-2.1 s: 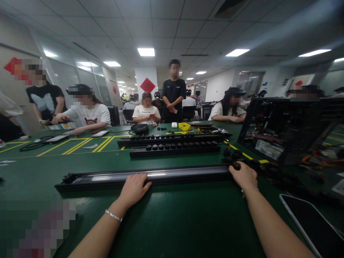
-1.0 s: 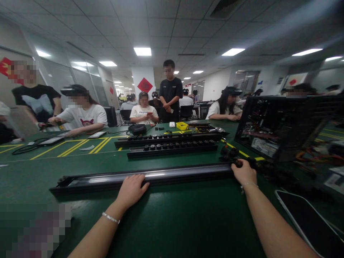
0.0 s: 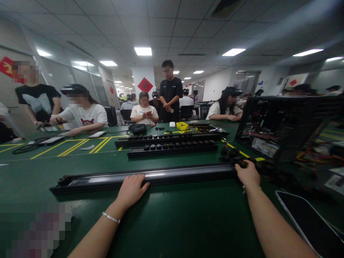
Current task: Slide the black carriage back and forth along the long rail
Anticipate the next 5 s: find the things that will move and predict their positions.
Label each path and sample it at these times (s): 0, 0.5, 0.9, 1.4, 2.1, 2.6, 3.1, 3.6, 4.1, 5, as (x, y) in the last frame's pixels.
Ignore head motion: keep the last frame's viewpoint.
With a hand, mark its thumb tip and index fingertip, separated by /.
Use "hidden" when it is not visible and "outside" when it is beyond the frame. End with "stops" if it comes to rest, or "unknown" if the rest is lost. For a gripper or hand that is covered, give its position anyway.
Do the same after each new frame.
black wheeled carriage: (64, 181) (64, 181) (64, 181) (64, 181) (64, 181) (65, 180) (65, 180) (71, 179) (72, 178) (78, 178)
black wheeled carriage: (243, 164) (247, 164) (251, 165) (254, 167) hidden hidden hidden hidden hidden hidden
left hand: (148, 183)/(145, 183) (149, 183)/(145, 182) (149, 183)/(145, 182) (148, 183)/(145, 183) (147, 179)/(147, 176) (78, 175)/(67, 173) (70, 182)/(64, 179) (75, 181)/(70, 179) (79, 179)/(71, 179) (83, 179)/(77, 182)
right hand: (236, 164)/(243, 162) (240, 164)/(245, 163) (244, 164)/(249, 163) (253, 171)/(255, 164) (203, 167)/(199, 163) stops

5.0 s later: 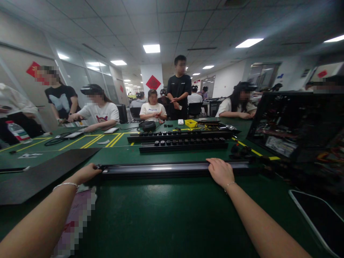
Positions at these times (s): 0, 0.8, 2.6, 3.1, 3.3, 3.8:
black wheeled carriage: (99, 168) (103, 166) (114, 167) (115, 167) (116, 167) hidden
left hand: (102, 169)/(97, 171) (107, 169)/(101, 171) (115, 170)/(110, 171) (116, 169)/(110, 172) (117, 169)/(112, 171) unknown

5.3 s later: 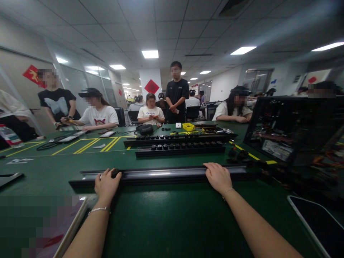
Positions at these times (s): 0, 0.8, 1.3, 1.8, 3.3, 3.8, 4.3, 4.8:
black wheeled carriage: (116, 173) (118, 172) (120, 172) (123, 173) (127, 172) (128, 173) (130, 172) (131, 172)

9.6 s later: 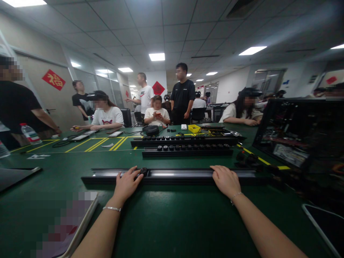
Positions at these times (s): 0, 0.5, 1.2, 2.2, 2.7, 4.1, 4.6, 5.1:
black wheeled carriage: (144, 171) (146, 172) (148, 172) (152, 172) (153, 172) (158, 172) (161, 172) (163, 172)
left hand: (141, 175)/(142, 172) (143, 175)/(143, 172) (146, 177)/(146, 172) (151, 179)/(151, 171) (153, 181)/(151, 170) (157, 182)/(156, 170) (160, 183)/(158, 171) (162, 183)/(161, 170)

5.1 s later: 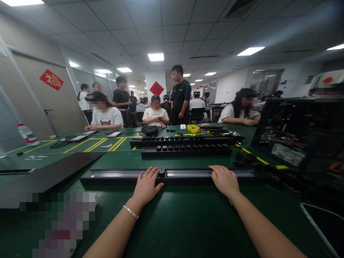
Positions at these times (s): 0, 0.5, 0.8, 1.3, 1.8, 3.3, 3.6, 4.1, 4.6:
black wheeled carriage: (162, 172) (162, 172) (162, 172) (163, 173) (164, 173) (167, 173) (168, 173) stops
right hand: (214, 172)/(209, 168) (214, 172)/(209, 168) (214, 172)/(209, 168) (214, 172)/(209, 168) (214, 172)/(209, 168) (214, 172)/(209, 168) (214, 172)/(209, 168) (214, 171)/(210, 166) (179, 185)/(172, 177)

